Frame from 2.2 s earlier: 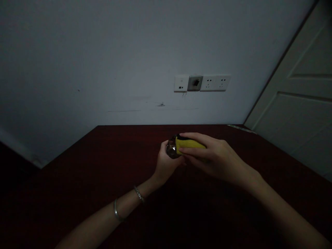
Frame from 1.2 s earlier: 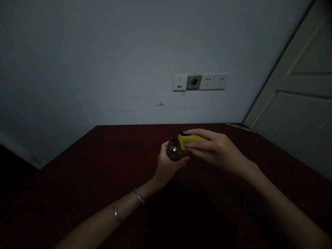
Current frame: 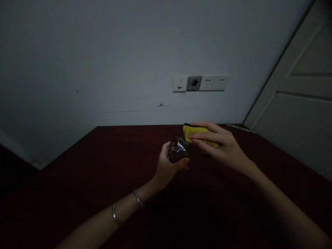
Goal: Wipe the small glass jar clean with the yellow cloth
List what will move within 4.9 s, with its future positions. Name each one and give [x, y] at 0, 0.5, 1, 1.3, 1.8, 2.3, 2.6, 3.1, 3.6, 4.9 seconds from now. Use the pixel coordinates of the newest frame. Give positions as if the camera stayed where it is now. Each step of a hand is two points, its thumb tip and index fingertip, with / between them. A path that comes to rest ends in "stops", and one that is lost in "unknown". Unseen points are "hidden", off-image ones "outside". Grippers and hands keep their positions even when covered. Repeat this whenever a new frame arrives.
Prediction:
small glass jar: [178, 150] [177, 146] [184, 141] [183, 144] [180, 148] [181, 152] [174, 152] [179, 154] [179, 154] [176, 150]
yellow cloth with black edge: [198, 135] [189, 138] [197, 137] [195, 138] [193, 139] [195, 140] [187, 150] [192, 143] stops
left hand: [189, 159]/[176, 145] [184, 153]/[180, 145] [188, 158]/[184, 142] [189, 162]/[180, 138] [191, 167]/[180, 138] [192, 171]/[179, 139] [190, 167]/[177, 138] [191, 172]/[179, 140] [191, 171]/[178, 139] [189, 164]/[174, 138]
right hand: [196, 143]/[188, 139] [182, 163]/[179, 130] [184, 154]/[187, 124] [185, 149]/[186, 124] [185, 152]/[183, 127] [195, 146]/[186, 131] [188, 160]/[178, 151] [190, 149]/[181, 139] [189, 149]/[180, 140] [187, 148]/[179, 141]

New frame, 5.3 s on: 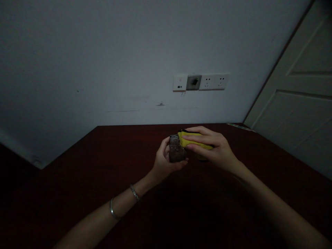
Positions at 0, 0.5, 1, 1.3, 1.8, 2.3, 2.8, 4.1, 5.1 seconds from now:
yellow cloth with black edge: [195, 140] [198, 142] [194, 144] [195, 143] [187, 145] [186, 144] [189, 144] [194, 144] [195, 140]
left hand: [189, 164]/[176, 139] [191, 170]/[177, 138] [188, 161]/[177, 140] [189, 167]/[176, 138] [187, 160]/[174, 140] [187, 159]/[173, 141] [189, 160]/[175, 142] [189, 158]/[176, 143] [193, 162]/[181, 147]
right hand: [189, 147]/[182, 138] [190, 144]/[183, 135] [189, 155]/[181, 147] [188, 146]/[181, 138] [186, 154]/[176, 150] [184, 153]/[175, 149] [187, 152]/[178, 149] [191, 153]/[182, 149] [190, 148]/[181, 132]

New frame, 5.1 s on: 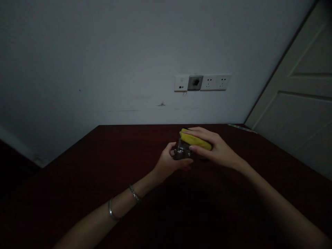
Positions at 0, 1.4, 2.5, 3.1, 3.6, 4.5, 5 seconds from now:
yellow cloth with black edge: [196, 140] [194, 138] [199, 138] [198, 140] [202, 142] [199, 136] [195, 139]
left hand: [193, 162]/[182, 147] [191, 163]/[180, 139] [191, 166]/[177, 139] [188, 164]/[174, 138] [189, 169]/[176, 139] [192, 171]/[179, 140] [191, 167]/[176, 138]
right hand: [191, 147]/[182, 132] [186, 152]/[182, 126] [193, 141]/[189, 136] [192, 142]/[187, 136] [196, 146]/[191, 142] [196, 145]/[187, 141] [191, 147]/[183, 142]

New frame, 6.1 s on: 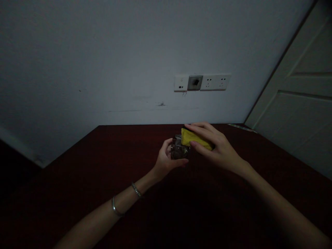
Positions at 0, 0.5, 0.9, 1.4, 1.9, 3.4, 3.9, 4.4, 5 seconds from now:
yellow cloth with black edge: [195, 138] [194, 144] [194, 140] [193, 139] [190, 135] [195, 137] [193, 135] [199, 142] [189, 147]
left hand: [189, 163]/[177, 141] [189, 161]/[179, 142] [190, 164]/[179, 143] [186, 158]/[176, 142] [189, 161]/[175, 143] [188, 160]/[176, 142] [185, 155]/[174, 141] [182, 152]/[175, 142] [183, 148]/[177, 141]
right hand: [193, 143]/[185, 125] [191, 154]/[183, 150] [190, 148]/[183, 142] [188, 146]/[181, 140] [185, 142]/[178, 137] [190, 145]/[183, 140] [190, 140]/[182, 133] [192, 139]/[186, 119] [180, 157]/[175, 130]

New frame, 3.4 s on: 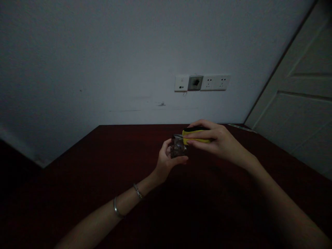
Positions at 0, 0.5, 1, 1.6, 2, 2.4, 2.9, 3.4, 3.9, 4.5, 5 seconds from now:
small glass jar: [178, 146] [176, 143] [175, 142] [177, 140] [182, 138] [180, 144] [180, 145] [178, 144] [179, 144] [177, 143] [176, 143]
yellow cloth with black edge: [195, 136] [194, 134] [199, 141] [190, 146] [196, 144] [197, 147] [197, 148] [203, 142] [195, 136] [198, 138] [197, 148]
left hand: [188, 159]/[176, 141] [185, 154]/[175, 140] [183, 151]/[175, 141] [183, 147]/[177, 141] [181, 153]/[178, 140] [183, 161]/[177, 136] [185, 162]/[177, 138] [184, 160]/[172, 136] [184, 160]/[174, 136] [182, 157]/[172, 136] [182, 156]/[171, 136]
right hand: [191, 143]/[183, 139] [190, 139]/[182, 132] [193, 138]/[186, 118] [180, 156]/[175, 129] [184, 151]/[181, 127] [182, 153]/[178, 133] [185, 157]/[178, 133] [200, 143]/[194, 124] [194, 137]/[190, 129] [195, 136]/[191, 130] [195, 144]/[189, 140]

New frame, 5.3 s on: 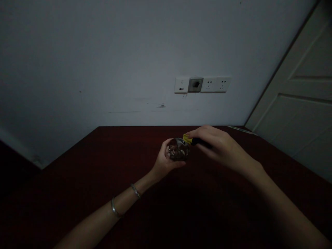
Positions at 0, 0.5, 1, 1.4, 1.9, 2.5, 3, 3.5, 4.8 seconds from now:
yellow cloth with black edge: [190, 140] [185, 148] [184, 144] [183, 147] [191, 138] [182, 146] [193, 138] [186, 145] [188, 142]
left hand: [186, 165]/[174, 140] [187, 166]/[174, 141] [189, 170]/[177, 143] [187, 167]/[174, 141] [183, 164]/[172, 139] [183, 160]/[171, 139] [182, 159]/[171, 139] [185, 161]/[172, 139] [188, 164]/[174, 140]
right hand: [198, 144]/[186, 140] [193, 150]/[183, 152] [191, 147]/[183, 147] [190, 150]/[182, 151] [197, 142]/[186, 137] [189, 151]/[177, 149] [197, 141]/[187, 136] [194, 149]/[181, 147] [196, 145]/[184, 143]

